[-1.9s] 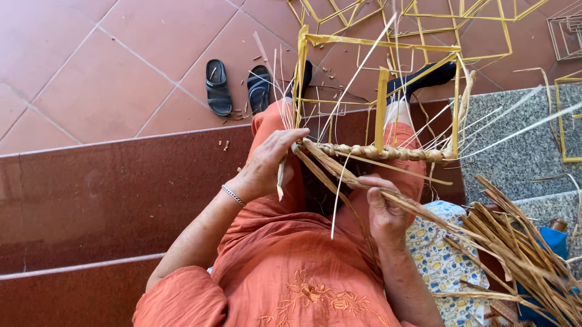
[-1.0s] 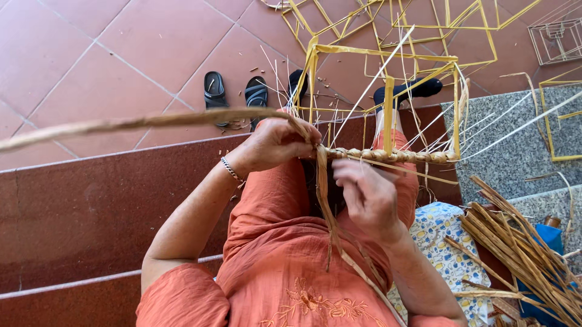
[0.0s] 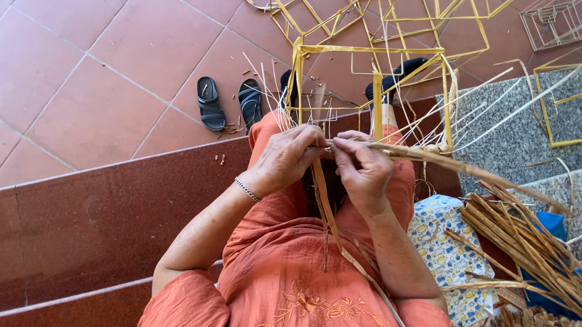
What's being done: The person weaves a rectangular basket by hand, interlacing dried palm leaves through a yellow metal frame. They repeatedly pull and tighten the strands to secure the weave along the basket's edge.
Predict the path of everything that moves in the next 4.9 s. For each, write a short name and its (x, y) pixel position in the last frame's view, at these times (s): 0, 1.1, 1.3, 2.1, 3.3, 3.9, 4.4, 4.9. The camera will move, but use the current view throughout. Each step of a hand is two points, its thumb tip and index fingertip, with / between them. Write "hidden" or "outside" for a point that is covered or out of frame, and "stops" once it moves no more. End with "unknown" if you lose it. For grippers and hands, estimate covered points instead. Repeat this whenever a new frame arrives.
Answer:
yellow-framed partly woven basket: (371, 109) (354, 141) (358, 143) (378, 109) (373, 112) stops
long thin dried palm strand: hidden (510, 306) (522, 312) (461, 270) (469, 286) stops
left hand: (323, 152)/(320, 141) (295, 162)/(294, 160) (300, 165)/(298, 158) (307, 170)/(315, 160) (336, 166)/(345, 151) (342, 154)/(334, 149) (323, 164)/(342, 155) (341, 182)/(339, 163)
right hand: (336, 148)/(337, 139) (447, 306)/(436, 292) (442, 285)/(445, 286) (334, 161)/(341, 159) (367, 169)/(366, 168) (315, 196)/(329, 175) (364, 170)/(356, 155) (355, 179)/(363, 166)

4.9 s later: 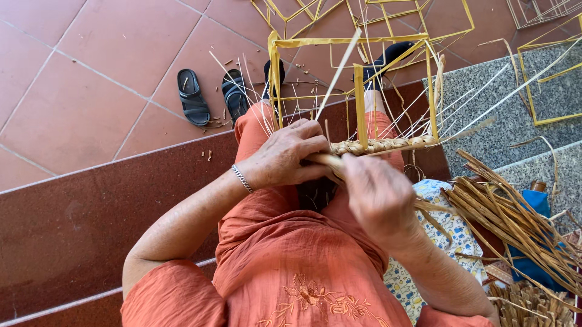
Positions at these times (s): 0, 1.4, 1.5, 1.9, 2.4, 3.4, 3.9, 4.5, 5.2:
yellow-framed partly woven basket: (353, 100) (352, 103) (353, 103) (353, 103) (353, 100) (353, 100) (353, 98) (355, 99) (341, 101)
left hand: (327, 173)/(325, 153) (322, 139)/(305, 119) (322, 140)/(308, 111) (326, 150)/(336, 142) (346, 176)/(336, 154) (340, 136)/(335, 119) (339, 141)/(343, 95) (359, 144)/(358, 131) (340, 132)/(337, 133)
right hand: (341, 169)/(348, 156) (340, 165)/(352, 162) (338, 179)/(358, 167) (353, 189)/(356, 167) (375, 154)/(371, 144) (357, 163)/(372, 161) (362, 190)/(364, 174) (384, 124)/(388, 118) (349, 120)/(336, 108)

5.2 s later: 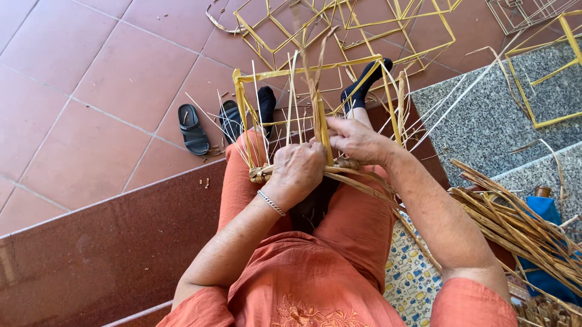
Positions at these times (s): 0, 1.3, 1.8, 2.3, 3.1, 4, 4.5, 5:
yellow-framed partly woven basket: (316, 125) (324, 137) (320, 138) stops
left hand: (319, 155)/(316, 156) (309, 190)/(326, 176) (320, 203)/(331, 186) (328, 177)/(324, 170) (314, 145)/(325, 154) (346, 202)/(344, 185) (347, 195)/(336, 187) (351, 168)/(340, 160)
right hand: (326, 143)/(313, 132) (345, 206)/(338, 197) (376, 210)/(375, 204) (326, 237)/(323, 224) (374, 198)/(367, 201) (346, 186)/(349, 183) (358, 184)/(378, 183) (361, 206)/(372, 210)

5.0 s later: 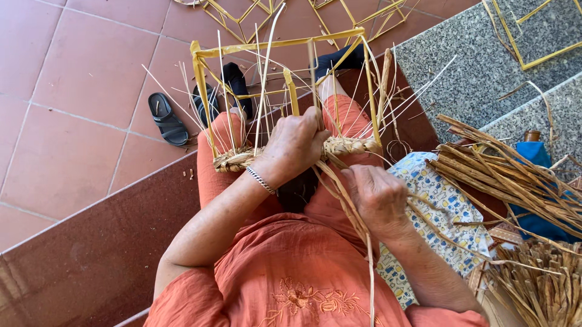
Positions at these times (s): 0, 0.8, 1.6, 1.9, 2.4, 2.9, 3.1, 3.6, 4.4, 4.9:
yellow-framed partly woven basket: (289, 104) (289, 104) (288, 108) (289, 109) (286, 108) (288, 111) (287, 114) (300, 122) (296, 108) (290, 105)
long thin dried palm strand: (459, 249) (459, 249) (459, 249) (459, 249) (459, 249) (459, 249) (459, 249) (485, 266) (520, 201) (460, 162)
left hand: (328, 132)/(315, 126) (331, 143)/(333, 128) (328, 141)/(311, 125) (328, 169)/(345, 144) (342, 159)/(333, 153) (346, 144)/(337, 139) (329, 168)/(331, 156) (325, 166)/(322, 164) (335, 169)/(340, 165) (333, 174)/(342, 164)
right hand: (343, 171)/(355, 174) (350, 163)/(346, 154) (355, 139)/(349, 132) (325, 170)/(328, 157) (352, 153)/(359, 139) (348, 165)/(364, 175) (341, 173)/(358, 180) (397, 179)/(396, 184) (473, 176)/(479, 179) (349, 150)/(371, 159)

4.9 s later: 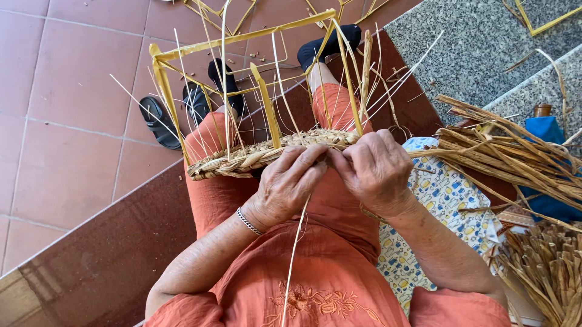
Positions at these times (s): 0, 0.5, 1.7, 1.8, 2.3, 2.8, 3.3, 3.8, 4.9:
left hand: (316, 172)/(322, 162) (330, 139)/(326, 124) (350, 141)/(338, 136) (351, 141)/(340, 134) (349, 141)/(340, 134) (336, 155)/(348, 139) (356, 148)/(339, 139) (342, 151)/(328, 144) (337, 139)/(328, 135)
right hand: (331, 146)/(353, 154) (368, 156)/(373, 159) (340, 182)/(353, 175) (343, 182)/(353, 162) (371, 159)/(376, 148) (369, 149)/(367, 145) (367, 125)/(369, 135) (346, 133)/(374, 128) (439, 163)/(442, 163)

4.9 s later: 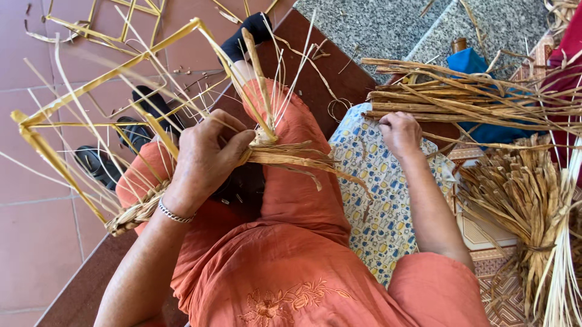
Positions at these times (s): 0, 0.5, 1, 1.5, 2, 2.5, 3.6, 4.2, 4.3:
yellow-framed partly woven basket: (155, 132) (158, 131) (163, 125) stops
dried brown palm strand: (473, 143) (460, 147) (393, 144) (383, 130) hidden hidden hidden hidden hidden
left hand: (250, 134)/(242, 132) (252, 134)/(234, 118) (248, 177)/(257, 154) (256, 146)/(244, 130) (261, 146)/(254, 133) (251, 157)/(251, 152) (257, 131)/(261, 113) (255, 118)/(241, 92) (251, 121)/(232, 89)
right hand: (375, 120)/(378, 119) (376, 117)/(378, 110) (304, 132)/(307, 130) (282, 136)/(288, 129) (280, 116)/(284, 122) (258, 133)/(269, 116) (295, 146)/(283, 129) (274, 97)/(270, 93) (273, 102)/(271, 98)

